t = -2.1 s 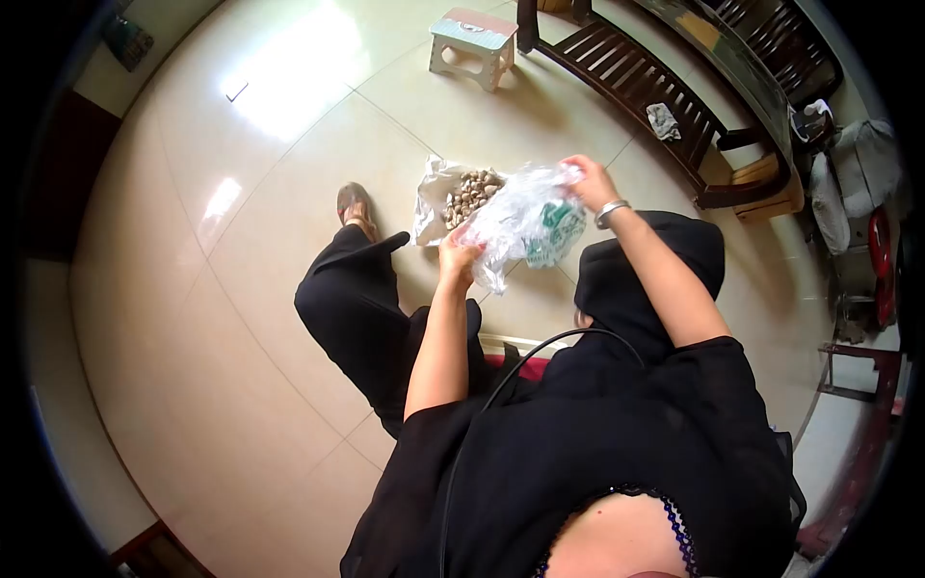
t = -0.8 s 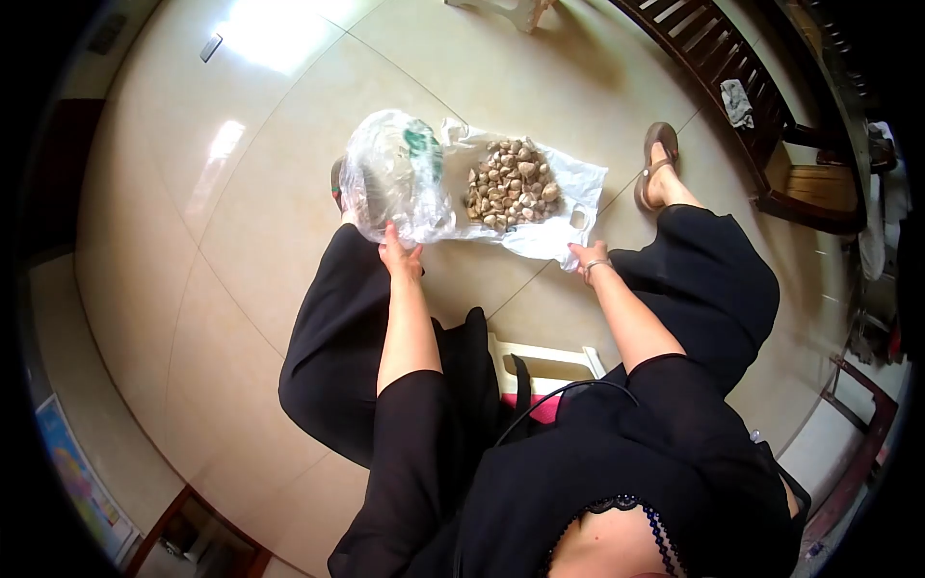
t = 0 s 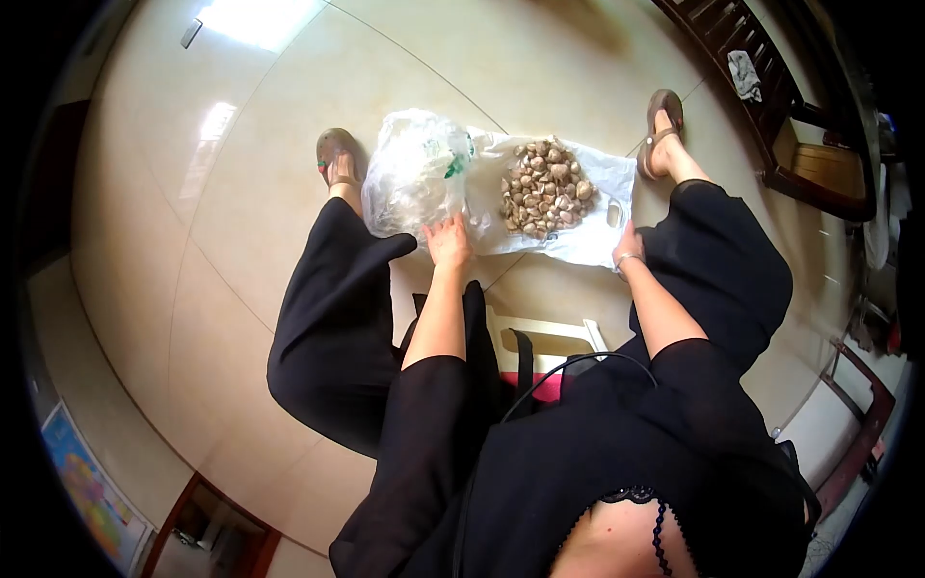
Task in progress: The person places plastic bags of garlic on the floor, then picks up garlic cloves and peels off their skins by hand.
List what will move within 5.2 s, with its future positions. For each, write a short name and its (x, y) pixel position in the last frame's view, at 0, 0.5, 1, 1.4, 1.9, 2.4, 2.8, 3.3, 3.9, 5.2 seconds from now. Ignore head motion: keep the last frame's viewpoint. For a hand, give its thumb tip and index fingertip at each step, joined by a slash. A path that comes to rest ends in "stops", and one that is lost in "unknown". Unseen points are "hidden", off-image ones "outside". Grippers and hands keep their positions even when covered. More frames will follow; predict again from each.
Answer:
garlic clove: hidden (566, 210) (562, 205) (574, 204) (584, 201) (584, 228) (585, 217) (584, 225) (560, 204) (523, 198)
left hand: (457, 238)/(456, 217) (457, 181)/(457, 168) (454, 144)/(452, 130) (485, 197)/(485, 167) (538, 189)/(536, 184) (569, 211)/(582, 218) (572, 203)/(582, 199) (572, 214)/(584, 207) (549, 197)/(564, 192) (514, 200)/(511, 188)
right hand: (621, 231)/(630, 222) (574, 216)/(564, 205) (561, 212)/(560, 199) (574, 210)/(574, 198) (597, 208)/(588, 193) (605, 245)/(602, 218) (609, 228)/(609, 218) (606, 230)/(598, 229) (603, 223)/(606, 217) (540, 201)/(536, 204)

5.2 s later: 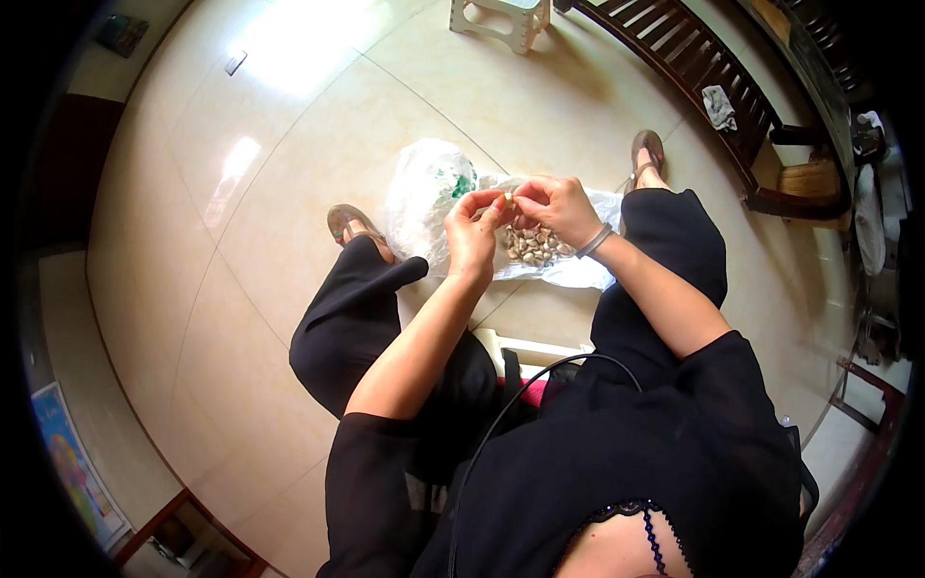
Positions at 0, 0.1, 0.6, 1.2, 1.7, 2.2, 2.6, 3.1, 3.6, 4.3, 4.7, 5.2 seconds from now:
translucent plastic bag with green print: (429, 201) (429, 201) (429, 201) (440, 191) (449, 215) (436, 228) (445, 215) (422, 213) stops
garlic clove: (509, 199) (496, 197) (396, 195) (393, 191) (423, 210) (447, 232) (433, 224) (443, 212) (441, 189) (459, 172) (489, 176) (479, 188)
left hand: (502, 202)/(501, 195) (487, 200)/(489, 192) (381, 191)/(389, 189) (378, 190)/(390, 184) (413, 208)/(421, 201) (435, 218)/(437, 222) (437, 223)/(434, 226) (426, 213)/(442, 204) (427, 192)/(437, 184) (442, 177)/(451, 163) (476, 172)/(488, 159) (470, 183)/(475, 174)
right hand: (520, 199)/(518, 204) (509, 198)/(508, 200) (439, 183)/(438, 184) (455, 195)/(456, 186) (492, 202)/(486, 201) (486, 210)/(471, 202) (490, 209)/(478, 195) (493, 223)/(481, 219) (444, 187)/(443, 181) (482, 159)/(478, 163) (510, 175)/(502, 173) (496, 187)/(488, 190)

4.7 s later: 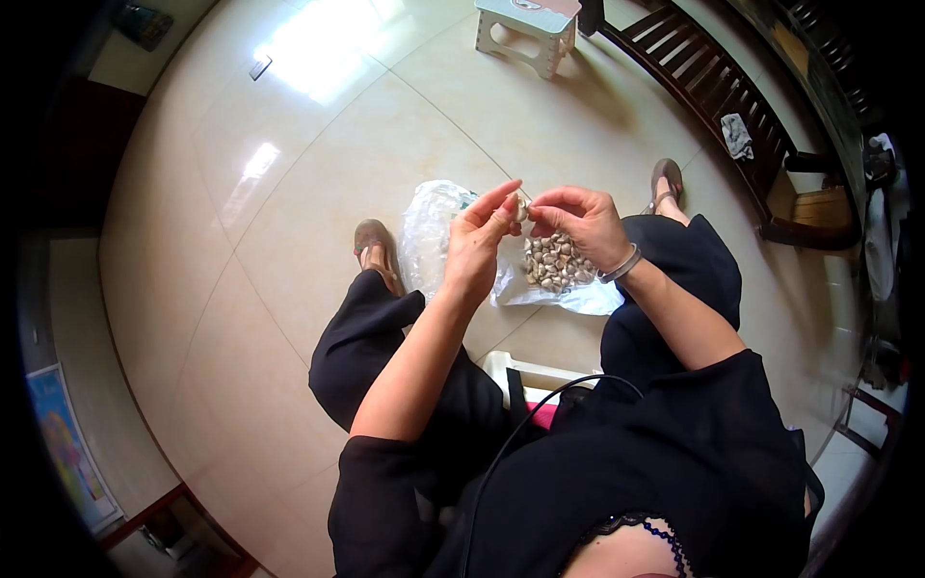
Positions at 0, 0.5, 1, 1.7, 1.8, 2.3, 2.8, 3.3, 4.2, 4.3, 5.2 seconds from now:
garlic clove: (522, 210) (510, 219) (464, 221) (414, 247) (418, 244) (438, 258) stops
left hand: (510, 205)/(521, 192) (502, 214)/(507, 205) (458, 214)/(465, 208) (409, 240)/(414, 233) (411, 238)/(415, 229) (431, 259)/(430, 251) (436, 254)/(433, 248) (429, 252)/(431, 246) stops
right hand: (543, 210)/(534, 207) (527, 220)/(518, 222) (476, 219)/(469, 227) (419, 245)/(420, 249) (423, 243)/(425, 248) (443, 250)/(445, 253) (447, 235)/(451, 235) (441, 236)/(441, 238) (447, 247)/(450, 248) stops

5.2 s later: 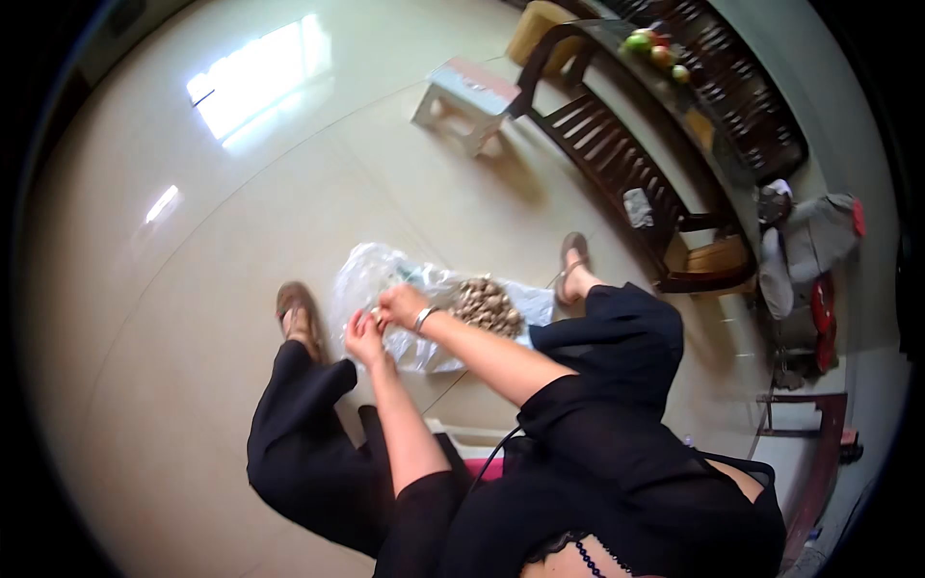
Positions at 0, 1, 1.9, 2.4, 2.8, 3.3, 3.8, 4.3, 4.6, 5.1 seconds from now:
right hand: (383, 312)/(386, 309) (380, 298)/(385, 301) (378, 299)/(386, 303) (374, 300)/(383, 303) (372, 303)/(381, 306) (375, 305)/(382, 300) (382, 302)/(388, 297) (383, 301)/(388, 297) (392, 298)/(396, 295) (383, 290)/(388, 297)

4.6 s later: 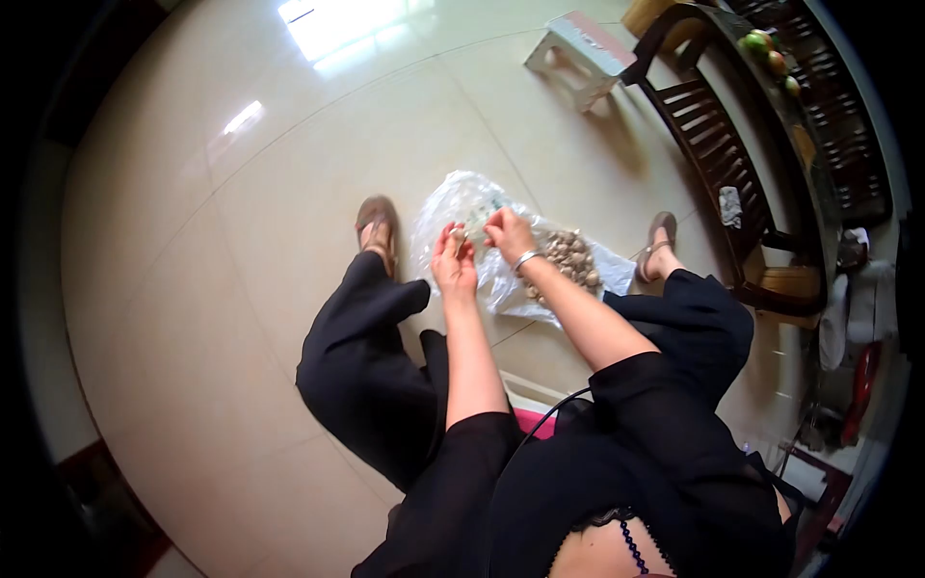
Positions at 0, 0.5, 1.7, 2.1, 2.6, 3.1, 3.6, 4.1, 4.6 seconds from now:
garlic clove: (458, 234) (462, 231) (467, 228) (476, 225) (482, 223) (481, 227) (475, 231) (468, 228) (465, 228)
left hand: (451, 233)/(448, 225) (451, 231)/(453, 227) (460, 225)/(463, 221) (470, 222)/(470, 214) (472, 217)/(472, 214) (473, 224)/(474, 219) (465, 225)/(471, 220) (458, 228)/(460, 222) (456, 227)/(457, 224)

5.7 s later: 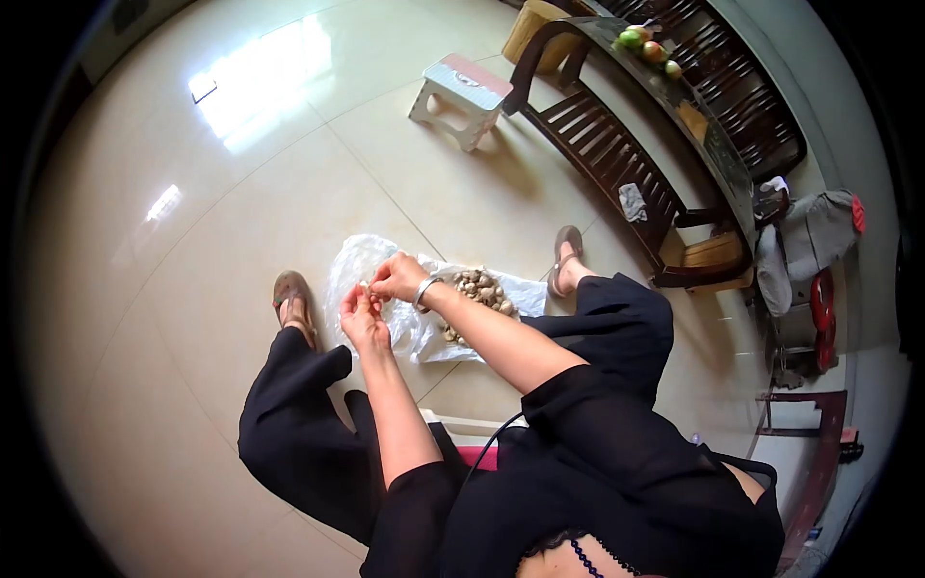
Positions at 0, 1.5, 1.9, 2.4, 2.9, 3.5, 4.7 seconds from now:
right hand: (374, 288)/(376, 289) (370, 284)/(375, 284) (376, 269)/(386, 274) (367, 279)/(376, 279) (366, 280)/(376, 279) (355, 292)/(380, 281) (367, 289)/(382, 290)

